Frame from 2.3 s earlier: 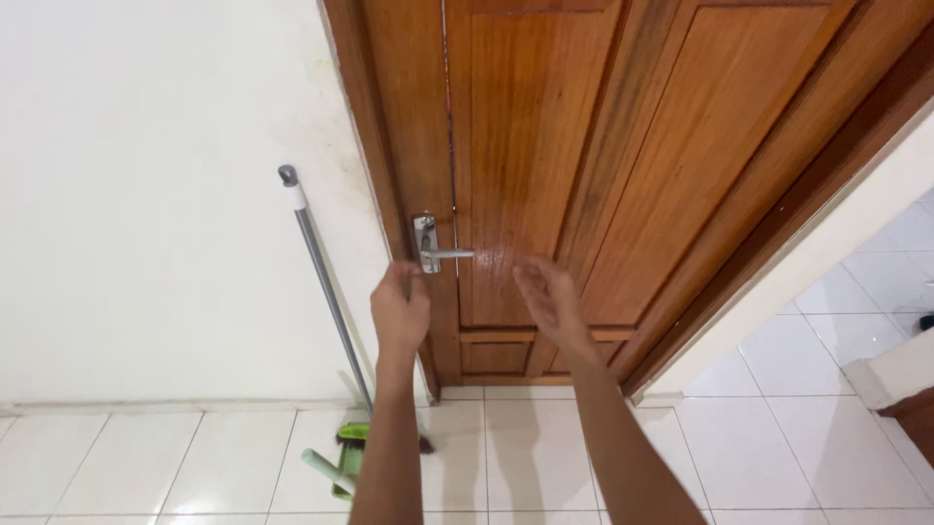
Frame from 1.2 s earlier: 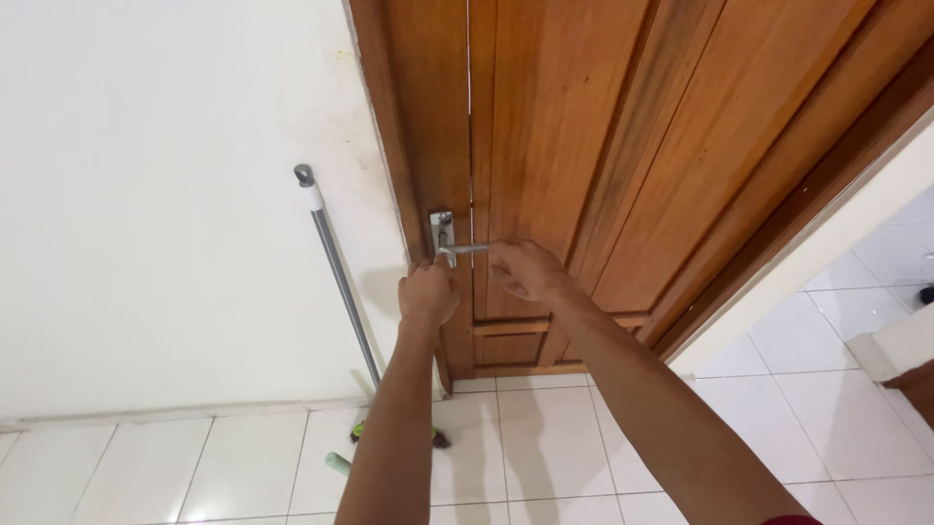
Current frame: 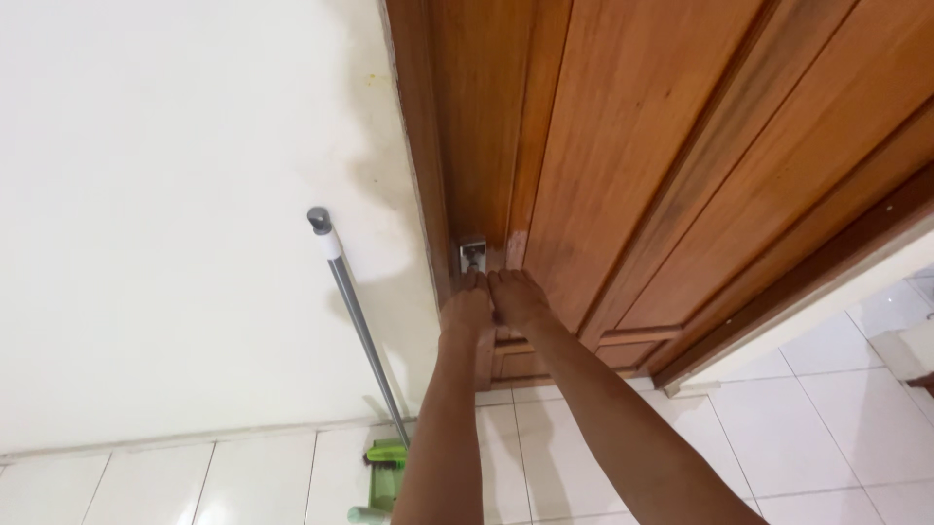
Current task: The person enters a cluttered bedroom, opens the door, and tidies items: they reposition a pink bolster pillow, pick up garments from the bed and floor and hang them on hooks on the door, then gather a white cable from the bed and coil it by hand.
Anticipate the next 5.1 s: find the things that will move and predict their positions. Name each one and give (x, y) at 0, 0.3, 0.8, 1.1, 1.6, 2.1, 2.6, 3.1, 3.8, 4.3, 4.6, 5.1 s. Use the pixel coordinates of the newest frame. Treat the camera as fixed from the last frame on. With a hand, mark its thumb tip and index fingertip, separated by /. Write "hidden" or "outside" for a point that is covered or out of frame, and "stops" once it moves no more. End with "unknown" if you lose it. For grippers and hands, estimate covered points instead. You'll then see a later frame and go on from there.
wooden panel door: (649, 182) (644, 169) (644, 160) (656, 141) (667, 108) (666, 81) (671, 52) (658, 14) outside (583, 15) outside outside
left hand: (489, 319)/(477, 277) (485, 306)/(478, 260) (480, 307)/(476, 253) (495, 282)/(483, 247) (498, 235)/(480, 204) (509, 196)/(495, 159) (521, 167)/(515, 134) (488, 165)/(473, 140) (391, 137)/(381, 131) (374, 119)/(367, 114) (368, 106)/(354, 102) (331, 95)/(319, 95)
right hand: (500, 318)/(493, 287) (490, 291)/(492, 279) (477, 275)/(480, 282) (484, 271)/(484, 264) (511, 239)/(500, 205) (515, 189)/(503, 161) (533, 154)/(530, 151) (540, 114)/(539, 112) (533, 63)/(531, 60) (511, 50)/(512, 47) (452, 31)/(456, 22) (389, 29)/(382, 22)

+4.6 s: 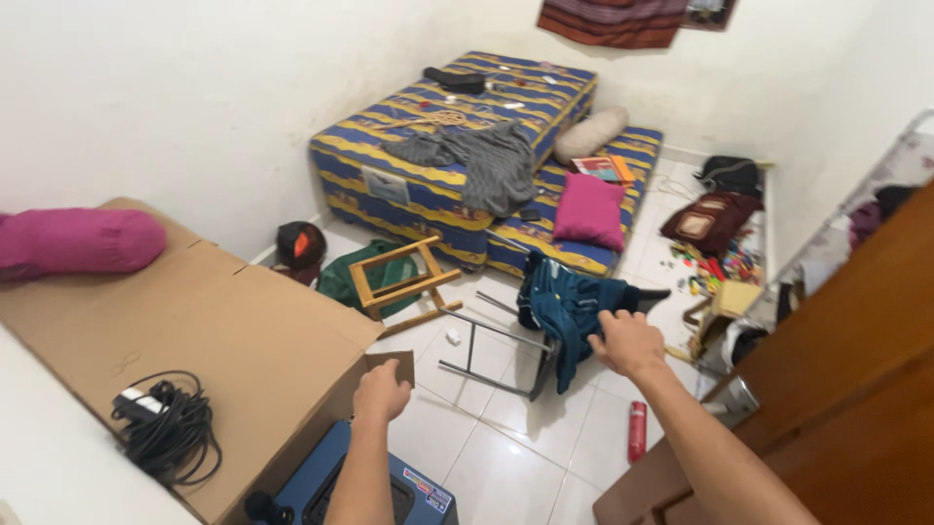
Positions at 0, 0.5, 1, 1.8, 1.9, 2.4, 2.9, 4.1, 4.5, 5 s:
left hand: (403, 384)/(394, 361) (359, 352)/(345, 341) (318, 336)/(315, 341) (365, 260)/(348, 252) (374, 240)/(357, 231) (454, 186)/(441, 179) (581, 165)/(573, 156) (665, 142)/(657, 135) (662, 143)/(654, 137) (653, 141)/(644, 134)
right hand: (591, 340)/(606, 326) (500, 288)/(499, 270) (447, 274)/(445, 261) (478, 230)/(482, 206) (492, 218)/(496, 193) (566, 193)/(579, 170) (673, 182)/(694, 166) (735, 162)/(753, 153) (731, 165)/(746, 157) (723, 162)/(736, 154)

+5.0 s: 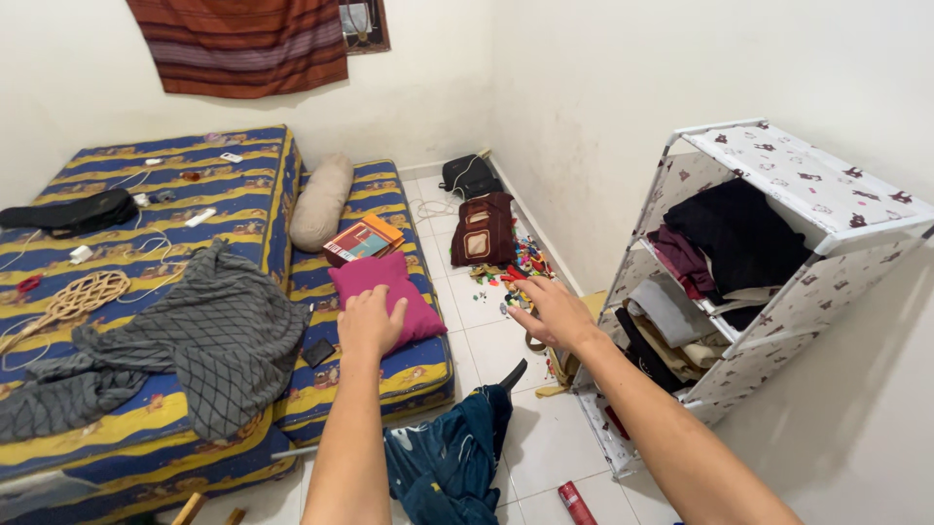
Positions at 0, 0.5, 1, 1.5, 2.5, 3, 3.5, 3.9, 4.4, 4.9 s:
left hand: (403, 302)/(384, 290) (390, 345)/(367, 333) (375, 438)/(359, 439) outside outside unknown
right hand: (512, 311)/(516, 284) (511, 343)/(512, 313) (510, 388)/(527, 389) (422, 460)/(446, 459) outside outside outside outside unknown

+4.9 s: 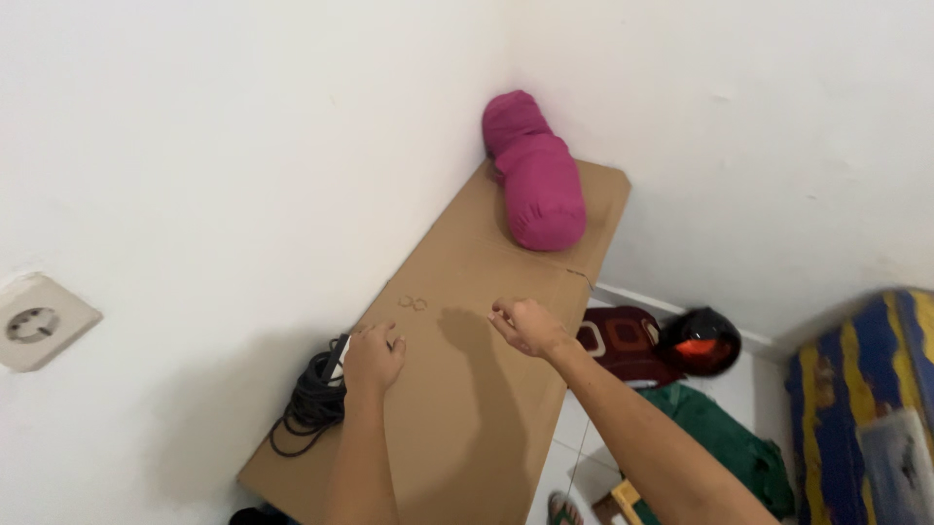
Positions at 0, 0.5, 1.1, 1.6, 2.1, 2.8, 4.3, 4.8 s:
pink bolster pillow: (534, 172) (534, 172) (534, 172) (534, 172) (489, 168) (505, 201) (827, 419) (861, 425)
left hand: (400, 340)/(391, 324) (429, 312)/(417, 299) (433, 280)/(421, 268) (433, 262)/(418, 252) (478, 238)/(446, 240) (529, 239)/(509, 270) (774, 328)/(747, 338) (804, 342)/(767, 344)
right hand: (492, 316)/(496, 311) (505, 291)/(508, 291) (523, 266)/(528, 260) (514, 250)/(520, 243) (503, 226)/(524, 224) (530, 241)/(541, 224) outside outside

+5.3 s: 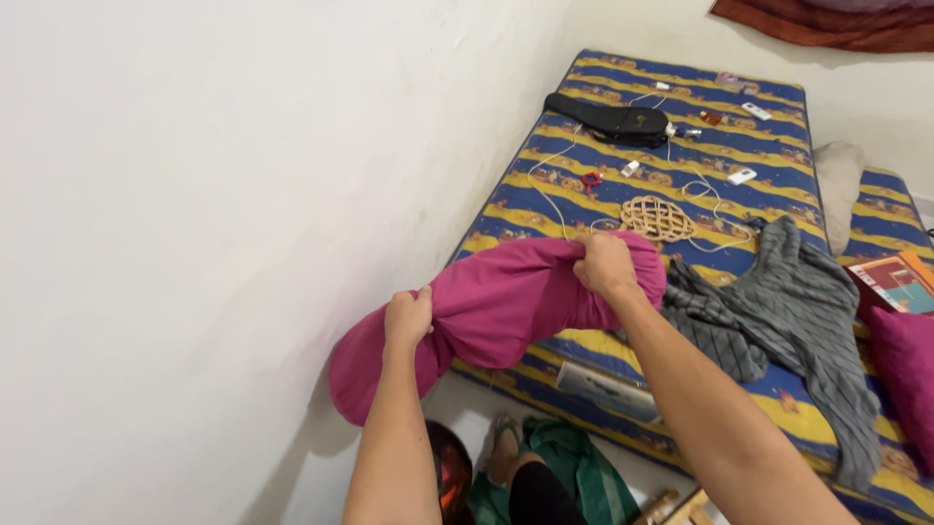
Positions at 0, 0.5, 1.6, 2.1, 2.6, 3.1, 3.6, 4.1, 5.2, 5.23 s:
pink bolster pillow: (499, 303) (522, 276) (520, 215) (520, 215) (520, 215) (520, 215) (520, 215) (520, 215) hidden hidden
gray diamond-patterned shirt: (788, 318) (788, 318) (788, 318) (788, 318) (788, 318) (788, 318) (788, 318) (788, 318) (919, 296) (919, 298)
left hand: (426, 284)/(426, 314) (482, 247)/(480, 266) (524, 221)/(522, 228) (519, 208)/(515, 210) (589, 218)/(588, 216) (660, 271)/(660, 266) (731, 297)/(729, 291) (718, 302)/(720, 300) outside outside
right hand: (584, 265)/(575, 243) (584, 203)/(572, 186) (556, 170)/(554, 168) (578, 165)/(578, 167) (662, 210)/(668, 215) (762, 321)/(770, 326) (807, 338)/(822, 344) (756, 337)/(779, 312) outside outside

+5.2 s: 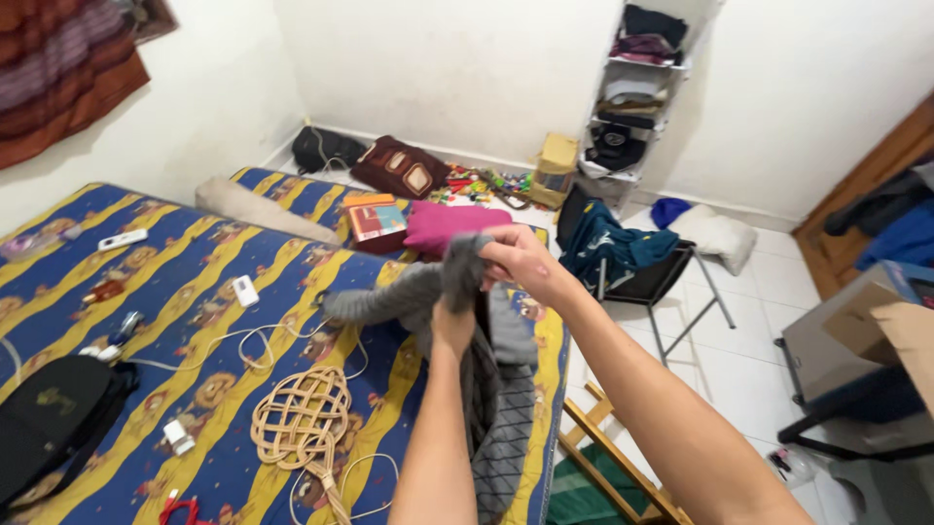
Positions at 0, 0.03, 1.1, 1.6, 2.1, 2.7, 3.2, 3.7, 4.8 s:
gray diamond-patterned shirt: (474, 335) (475, 337) (868, 354) (898, 337) (926, 290) (876, 225) (865, 185) (897, 122) (927, 49)
left hand: (476, 290)/(461, 274) (476, 280)/(465, 272) outside outside outside outside outside outside outside
right hand: (477, 251)/(474, 260) (487, 254)/(483, 256) outside outside outside outside outside outside outside

